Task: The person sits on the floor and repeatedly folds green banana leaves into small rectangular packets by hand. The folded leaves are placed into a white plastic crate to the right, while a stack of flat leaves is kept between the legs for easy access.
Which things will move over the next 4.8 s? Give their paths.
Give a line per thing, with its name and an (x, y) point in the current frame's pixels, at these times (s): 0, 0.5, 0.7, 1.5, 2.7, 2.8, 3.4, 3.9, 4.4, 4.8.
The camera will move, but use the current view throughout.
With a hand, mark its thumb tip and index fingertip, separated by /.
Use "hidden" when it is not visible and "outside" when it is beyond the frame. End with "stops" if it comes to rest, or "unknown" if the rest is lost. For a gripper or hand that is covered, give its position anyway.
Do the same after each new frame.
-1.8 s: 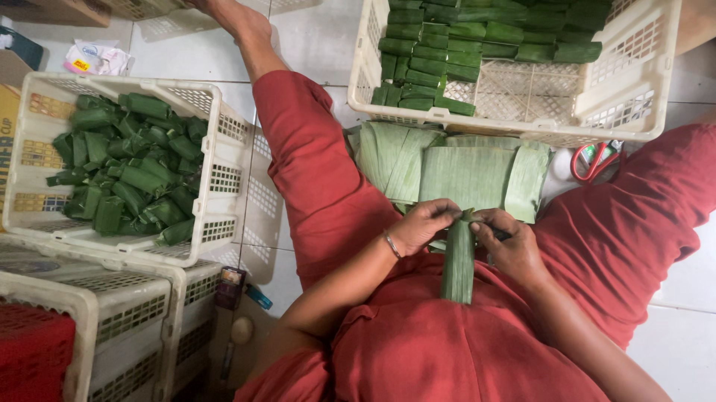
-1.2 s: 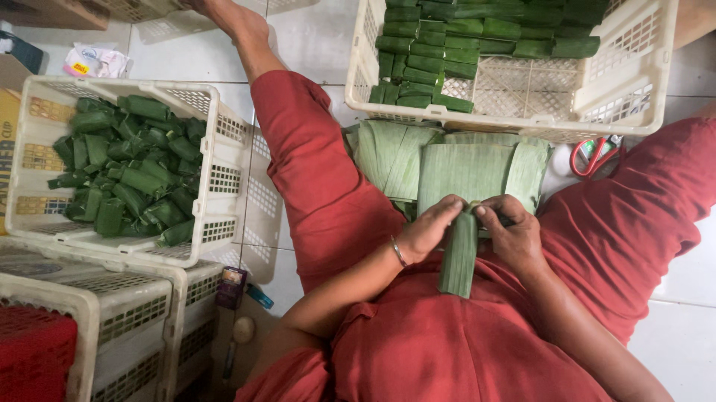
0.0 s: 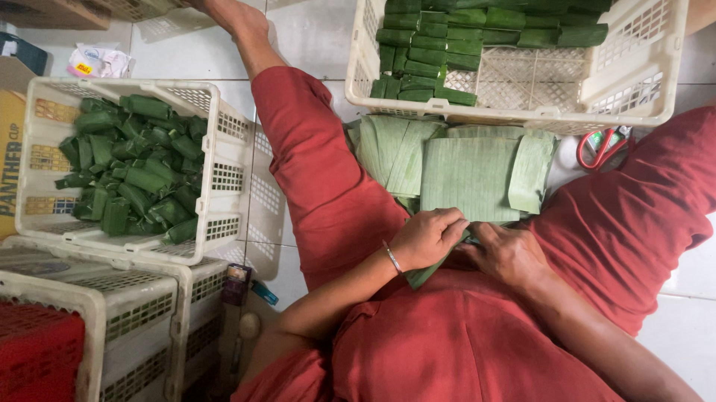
folded banana leaf packet: (433, 259) (439, 248) (451, 220) (463, 254) (463, 260) (463, 255) (441, 249) (438, 253) (284, 160) (150, 132)
small teal stapler: (472, 236) (503, 216) (519, 206) (508, 240) (502, 238) (507, 234) (475, 237) (464, 241) (491, 197) (514, 181)
left hand: (465, 224)/(459, 225) (463, 204)/(469, 216) (438, 181)/(466, 186) (461, 225)/(470, 216) (469, 233)/(465, 232) (464, 220)/(471, 227) (454, 218)/(452, 218) (459, 228)/(450, 228) (257, 152)/(281, 141) (390, 158)/(377, 145)
right hand: (465, 249)/(479, 234) (484, 220)/(490, 185) (493, 210)/(505, 179) (486, 223)/(485, 221) (479, 230)/(481, 227) (483, 224)/(484, 224) (458, 252)/(470, 212) (452, 247)/(468, 233) (470, 202)/(480, 185) (499, 174)/(513, 159)

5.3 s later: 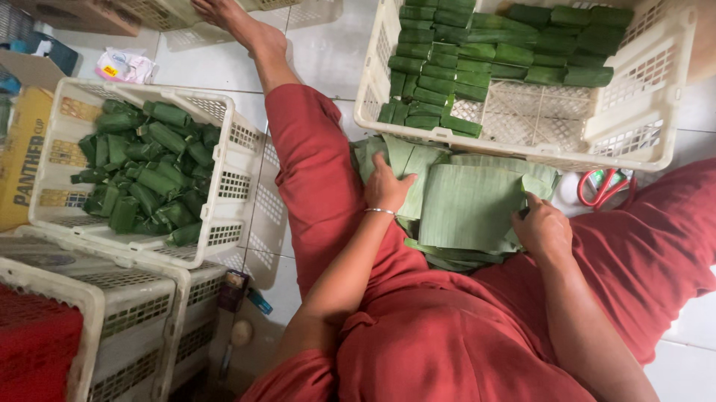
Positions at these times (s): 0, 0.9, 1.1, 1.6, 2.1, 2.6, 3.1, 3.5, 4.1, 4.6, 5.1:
small teal stapler: (524, 210) (503, 220) (502, 218) (490, 215) hidden hidden hidden hidden (505, 218) (493, 231) (487, 229)
green banana leaf roll: (470, 92) (470, 92) (470, 92) (470, 92) (473, 102) (487, 117) (469, 209) (461, 207) (467, 208) (468, 210) (459, 224)
narrow banana leaf strip: (537, 190) (472, 189) (481, 184) (444, 197) (451, 190) (451, 184) (442, 205) (417, 207) (441, 194) (431, 201) (438, 223)
wide pale banana leaf sheet: (407, 175) (454, 200) (467, 194) (460, 198) (447, 199) stops
left hand: (413, 176)/(380, 154) (454, 192)/(464, 186) (470, 191)/(466, 183) (457, 197)/(467, 201) (460, 210)/(462, 203) (460, 219)/(458, 217) (461, 199)/(463, 204) (459, 197)/(466, 192) (470, 208)/(479, 204) (459, 197)/(469, 203) (472, 226)/(458, 219)
right hand: (512, 213)/(528, 192) (475, 219)/(484, 197) (485, 217)/(506, 194) (474, 221)/(473, 193) (486, 99)/(469, 96) (499, 117)/(496, 102) (474, 221)/(472, 197) (483, 215)/(480, 199) (479, 214)/(500, 207) (470, 225)/(480, 207) (469, 239)/(475, 217)

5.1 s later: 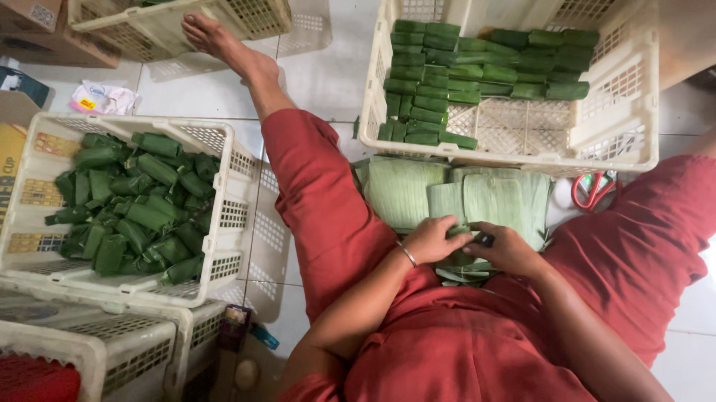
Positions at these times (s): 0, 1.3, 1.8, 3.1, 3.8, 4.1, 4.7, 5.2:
small teal stapler: (483, 239) (513, 213) (493, 233) (500, 247) (500, 253) (502, 257) (506, 254) (503, 248)
green banana leaf roll: (459, 236) (486, 206) (461, 227) (474, 233) (467, 270) (465, 279) stops
wide pale banana leaf sheet: (453, 207) (485, 212) (503, 248) (506, 261) (484, 299) (485, 311) (486, 309) (489, 317)
left hand: (470, 237)/(454, 231) (433, 190)/(428, 194) (454, 220)/(452, 202) (468, 234)/(465, 207) (462, 227)/(462, 229) (460, 242)/(460, 236) (460, 237)/(468, 235) (470, 239)/(468, 240)
right hand: (468, 250)/(470, 228) (492, 209)/(494, 197) (472, 226)/(480, 219) (481, 243)/(489, 224) (479, 229)/(472, 229) (483, 238)/(476, 234) (483, 248)/(481, 242) (479, 240)/(479, 237)

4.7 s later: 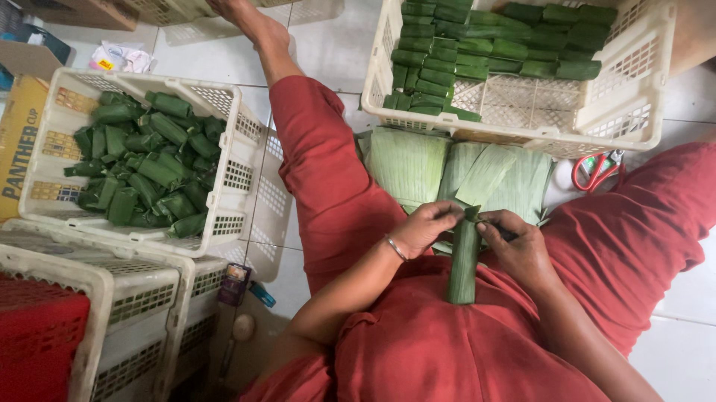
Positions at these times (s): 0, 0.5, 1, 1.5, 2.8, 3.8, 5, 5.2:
small teal stapler: (503, 233) (501, 227) (476, 263) (481, 244) (514, 228) (503, 260) (504, 257) (506, 254)
green banana leaf roll: (463, 258) (460, 259) (444, 246) (439, 259) (468, 199) (469, 267) stops
wide pale banana leaf sheet: (463, 258) (460, 259) (444, 246) (439, 259) (468, 199) (469, 267) stops
left hand: (459, 215)/(467, 214) (468, 217)/(466, 217) (453, 209)/(462, 214) (456, 220)/(458, 222) (439, 197)/(453, 191) (468, 244)/(476, 239) (478, 251)/(469, 242) (474, 246)/(467, 243)
right hand: (481, 226)/(480, 221) (478, 219)/(478, 216) (482, 231)/(462, 227) (465, 260)/(479, 219) (491, 234)/(500, 204) (487, 240)/(485, 237) (483, 251)/(488, 245) (483, 244)/(487, 239)

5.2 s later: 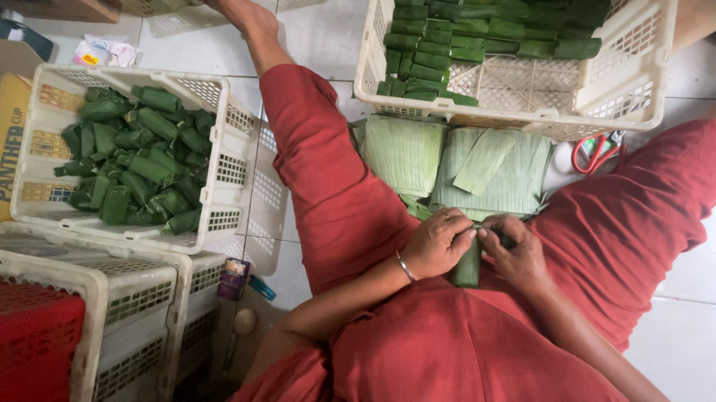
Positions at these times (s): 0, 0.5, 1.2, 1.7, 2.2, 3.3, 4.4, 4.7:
small teal stapler: (505, 240) (485, 253) (470, 241) (460, 243) (474, 180) (485, 192) (474, 205) (561, 108)
green banana leaf roll: (467, 259) (453, 239) (440, 247) (428, 244) (139, 119) stops
wide pale banana leaf sheet: (467, 259) (453, 239) (440, 247) (428, 244) (139, 119) stops
narrow banana leaf strip: (483, 163) (483, 163) (483, 163) (483, 163) (483, 163) (461, 179) (454, 212) (450, 199)
left hand: (473, 233)/(466, 230) (451, 209)/(461, 217) (455, 225)/(454, 222) (441, 220)/(441, 223) (349, 148)/(348, 143) (459, 168)/(456, 175) (459, 184)/(453, 191) (449, 190)/(452, 188)
right hand: (482, 231)/(486, 225) (496, 222)/(479, 216) (456, 257)/(467, 225) (449, 252)/(460, 233) (452, 184)/(472, 176) (470, 187)/(463, 184) (463, 203)/(464, 188) (556, 104)/(547, 93)

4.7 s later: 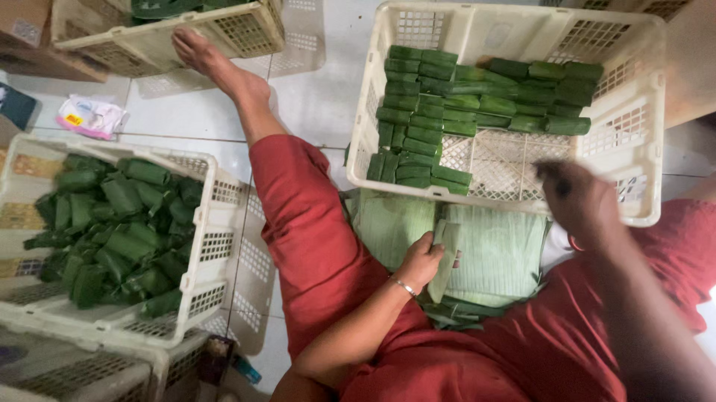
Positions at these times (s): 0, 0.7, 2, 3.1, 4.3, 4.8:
small teal stapler: (554, 179) hidden (498, 262) (483, 263) (503, 238) (509, 257)
green banana leaf roll: (567, 126) (561, 133) (468, 245) (457, 252) (481, 229) (489, 230)
narrow banana leaf strip: (444, 260) (449, 262) (467, 249) (457, 253) (481, 230) (490, 230)
wide pale banana leaf sheet: (494, 252) (494, 252) (494, 252) (494, 252) (476, 245) (479, 251)
left hand: (443, 247)/(445, 244) (448, 252)/(446, 251) (463, 251)/(472, 248) (467, 257)/(460, 249) (445, 219)/(442, 218) (442, 219)/(442, 217)
right hand: (548, 175)/(538, 163) (563, 137)/(572, 128) (479, 257)/(484, 248) (466, 265)/(473, 245) (483, 232)/(486, 220) (494, 232)/(494, 218)

